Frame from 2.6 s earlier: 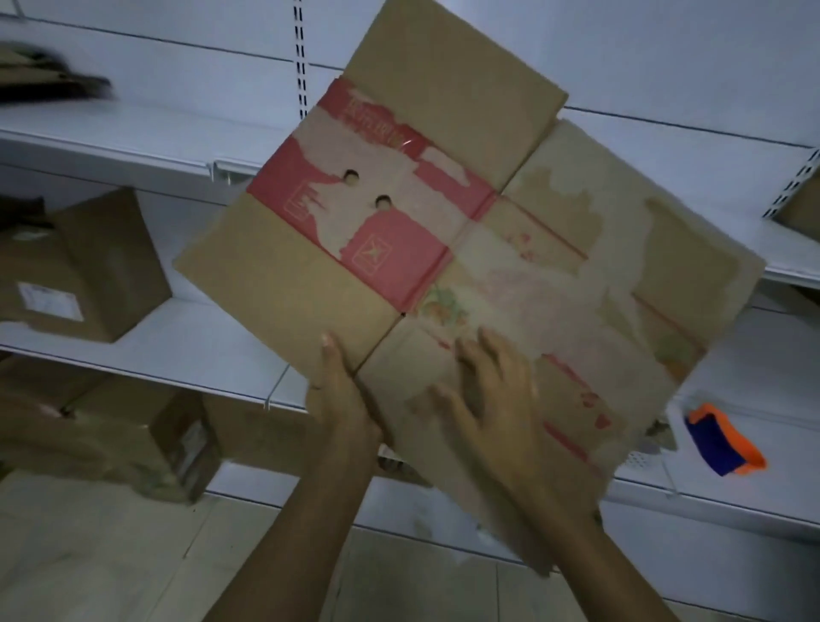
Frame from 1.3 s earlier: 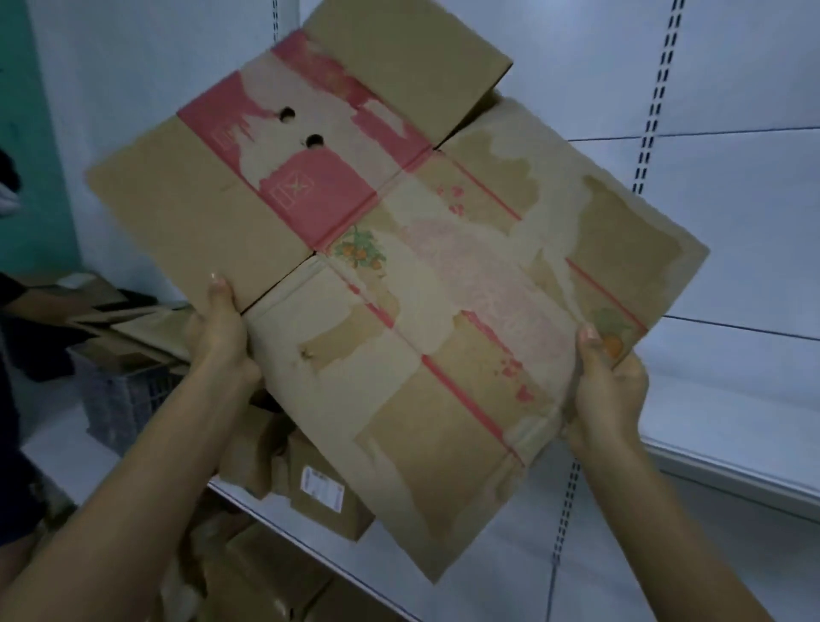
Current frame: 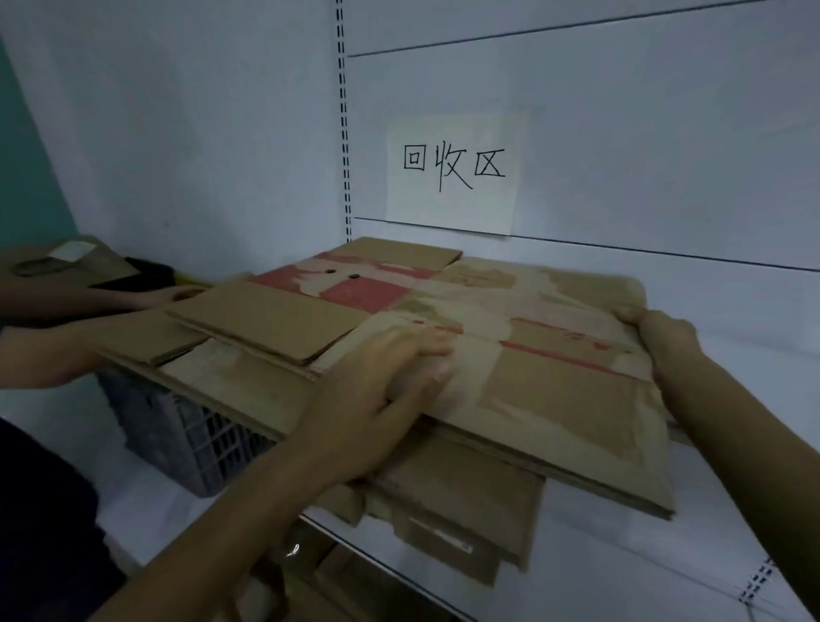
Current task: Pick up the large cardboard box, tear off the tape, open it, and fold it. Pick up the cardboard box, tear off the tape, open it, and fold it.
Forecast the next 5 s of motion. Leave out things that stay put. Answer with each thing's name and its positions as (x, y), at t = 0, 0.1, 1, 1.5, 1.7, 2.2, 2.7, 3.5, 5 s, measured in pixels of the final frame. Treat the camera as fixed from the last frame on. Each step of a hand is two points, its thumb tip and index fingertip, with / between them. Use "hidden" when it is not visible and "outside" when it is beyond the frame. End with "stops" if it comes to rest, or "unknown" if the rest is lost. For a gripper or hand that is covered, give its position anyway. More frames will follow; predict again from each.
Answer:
large flattened cardboard box with red print: (442, 327) (442, 325) (432, 319) (419, 319) (659, 313) stops
small brown cardboard box with white label: (446, 544) (446, 544) (446, 544) (446, 544) (446, 544) (446, 544) (490, 507) outside hidden
left hand: (446, 363)/(456, 344) (450, 465)/(450, 394) (534, 492)/(544, 467) (532, 502)/(550, 470) outside/(640, 602) outside (549, 603)/(534, 528) outside unknown
right hand: (617, 314)/(637, 325) (609, 309)/(635, 318) (615, 358)/(663, 339) (583, 375)/(571, 375) (698, 500)/(666, 496) outside (510, 473)/(509, 453) outside unknown

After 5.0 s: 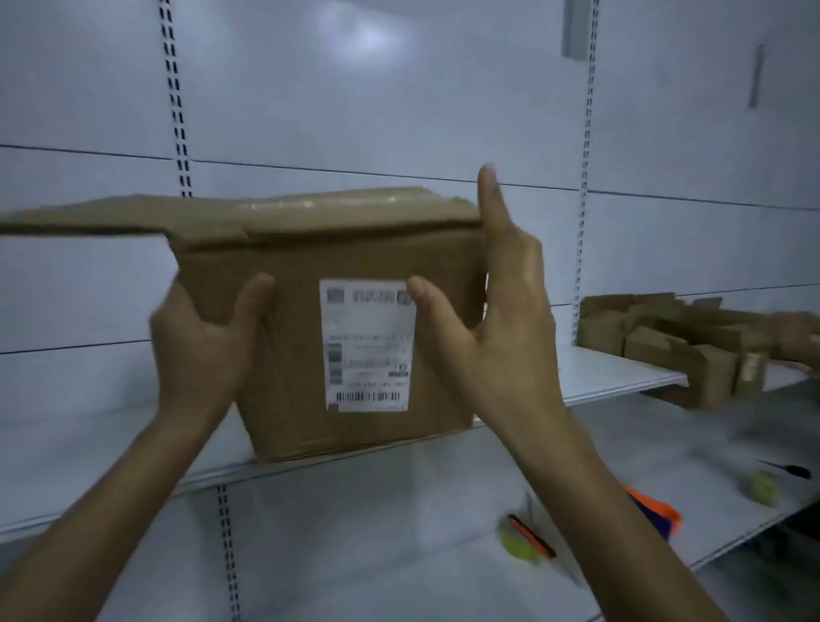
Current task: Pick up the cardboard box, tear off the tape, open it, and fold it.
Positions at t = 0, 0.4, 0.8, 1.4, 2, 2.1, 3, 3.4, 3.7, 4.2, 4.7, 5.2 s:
small brown cardboard box with white label: (346, 321) (301, 345) (267, 272) (268, 335) (255, 337) (243, 335) (197, 350) (200, 345) (211, 345) (210, 345) (204, 345) (204, 348)
strip of clear packing tape: hidden hidden hidden (345, 347) (345, 347) (345, 347) (313, 359) (322, 352) (304, 359) (303, 355) (304, 353) (291, 356)
left hand: (266, 277)/(245, 274) (297, 386)/(259, 342) (282, 384)/(276, 375) (203, 400)/(204, 388) (134, 362)/(226, 356) (157, 378)/(236, 366) (211, 383)/(206, 375) stops
right hand: (415, 273)/(495, 159) (359, 342)/(407, 278) (345, 342)/(379, 307) (281, 408)/(287, 353) (291, 405)/(288, 358) (290, 403)/(289, 358) (274, 368)/(274, 363) (291, 363)/(290, 358) (283, 358)/(304, 345) (288, 362)/(293, 365) (290, 359)/(295, 357) (276, 361)/(301, 361)

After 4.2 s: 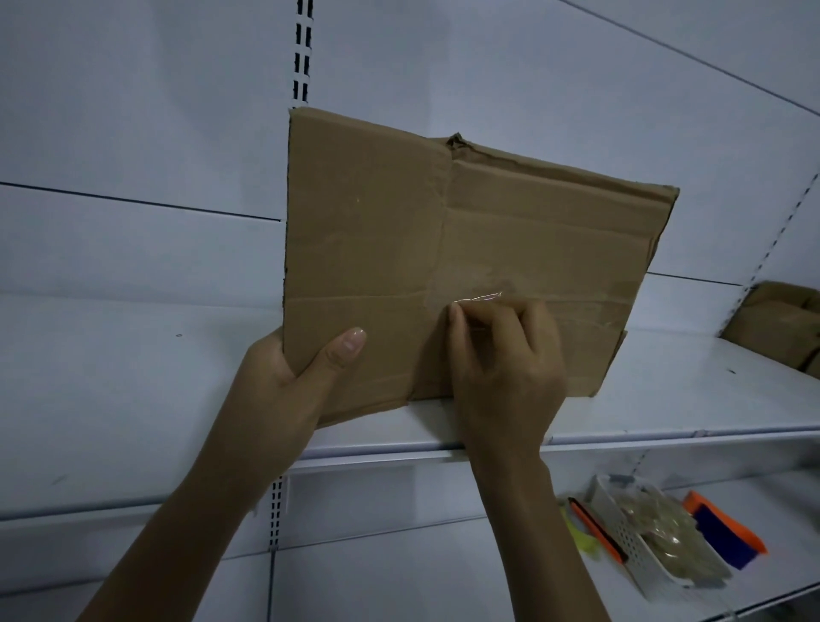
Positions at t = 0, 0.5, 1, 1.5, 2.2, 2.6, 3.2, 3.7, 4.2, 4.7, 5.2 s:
small brown cardboard box with white label: (468, 269) (472, 270) (472, 277) (471, 275) (479, 280) (474, 280) (468, 281) (474, 286) (464, 278) (574, 281) (607, 301)
strip of clear packing tape: (489, 299) (498, 296) (484, 299) (492, 294) (509, 305) (525, 319) (511, 322) (623, 336) (622, 336) (643, 363) (746, 383)
left hand: (353, 331)/(340, 310) (356, 330)/(348, 311) (361, 330)/(352, 310) (362, 329)/(354, 312) (360, 330)/(352, 301) (352, 322)/(344, 291) (355, 334)/(347, 301) (359, 328)/(338, 291) (353, 315)/(320, 271) (722, 250)/(719, 142) (678, 246)/(670, 188)
right hand: (463, 305)/(467, 310) (468, 301)/(473, 298) (447, 299)/(487, 308) (462, 302)/(465, 328) (476, 317)/(482, 333) (667, 372)/(659, 368) (459, 338)/(529, 302) (640, 364)/(625, 341) (665, 346)/(638, 342) (643, 379)/(609, 365) (753, 412)/(735, 401)

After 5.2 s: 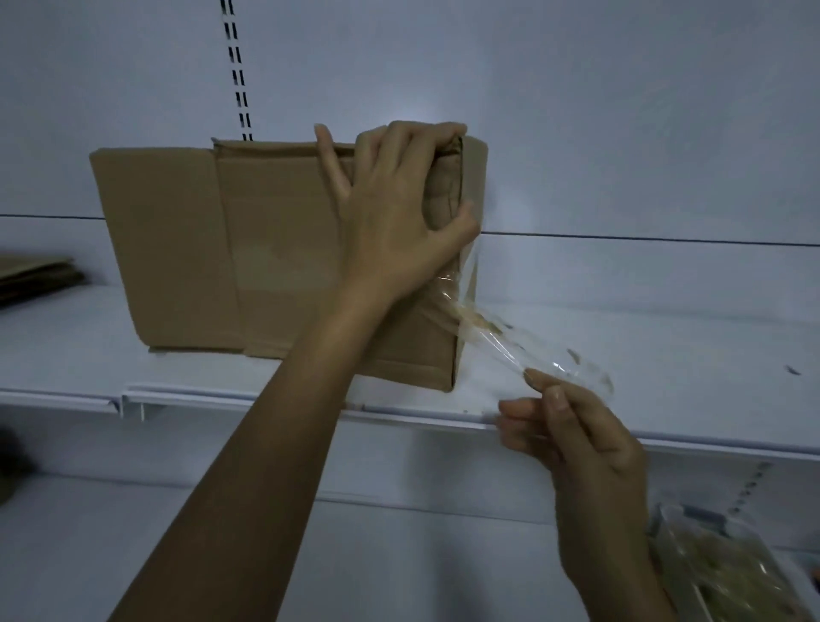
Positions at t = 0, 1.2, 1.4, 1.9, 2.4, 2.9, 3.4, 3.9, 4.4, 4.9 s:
small brown cardboard box with white label: (301, 257) (324, 250) (312, 254) (260, 248) (244, 259) (253, 255) (306, 326) stops
strip of clear packing tape: (525, 349) (501, 332) (495, 281) (335, 273) (342, 315) (518, 315) (530, 535) (401, 612) outside outside
left hand: (471, 198)/(461, 136) (459, 207)/(434, 146) (371, 207)/(352, 121) (225, 233)/(170, 149) (310, 153)/(250, 115) (266, 122)/(243, 82) (570, 599)/(513, 499) (406, 611)/(400, 578) outside outside
right hand: (551, 386)/(526, 371) (445, 397)/(450, 355) (499, 302)/(505, 305) (295, 290)/(384, 224) (372, 323)/(332, 332) (530, 315)/(525, 302) (535, 546)/(533, 516) outside outside outside

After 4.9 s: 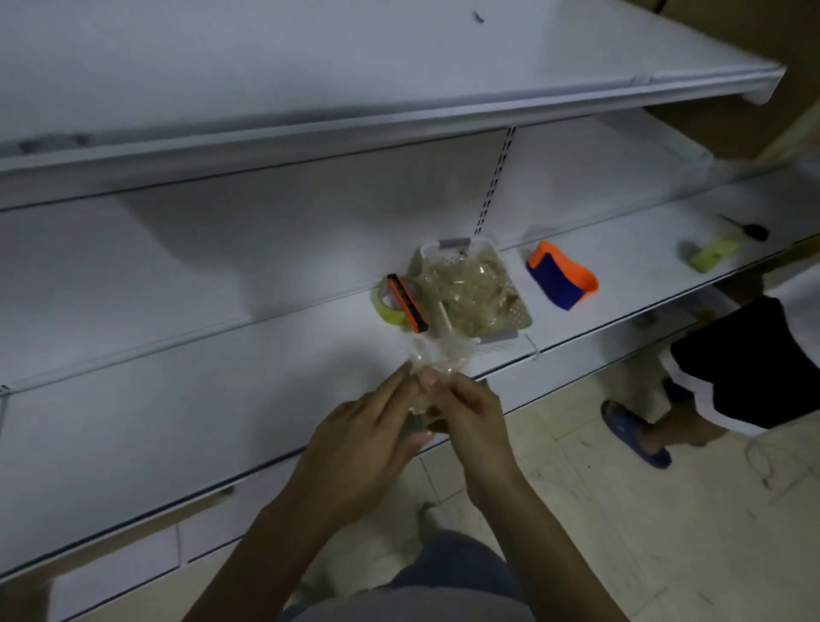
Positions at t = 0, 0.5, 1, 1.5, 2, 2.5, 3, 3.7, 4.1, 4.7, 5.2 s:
strip of clear packing tape: (429, 365) (495, 294) (498, 302) hidden hidden hidden hidden hidden hidden hidden hidden
left hand: (432, 420)/(428, 382) (501, 415)/(484, 391) (501, 446)/(480, 403) (436, 401)/(402, 347) unknown
right hand: (427, 372)/(416, 388) (497, 324)/(499, 315) (494, 326)/(512, 314) (442, 365)/(451, 301) unknown

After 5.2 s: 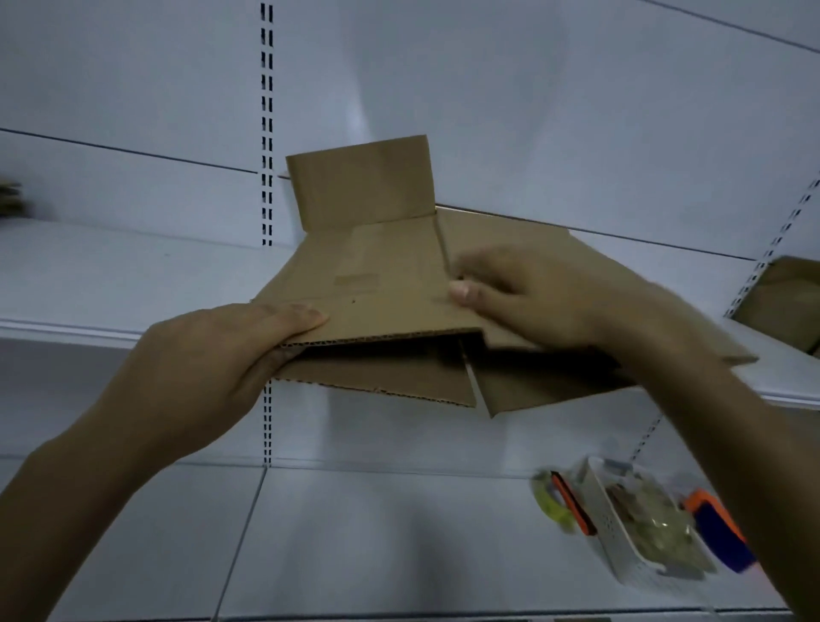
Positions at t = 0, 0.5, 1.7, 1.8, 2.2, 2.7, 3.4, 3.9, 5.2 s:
small brown cardboard box with white label: (455, 282) (446, 312) (396, 513) (402, 514) outside hidden outside hidden hidden
left hand: (297, 337)/(317, 312) (261, 358)/(241, 278) outside outside outside outside outside unknown
right hand: (454, 281)/(451, 274) (460, 341)/(462, 285) (585, 506)/(557, 465) (578, 527)/(561, 498) (637, 468)/(608, 525) outside outside/(528, 540) outside/(418, 512) outside

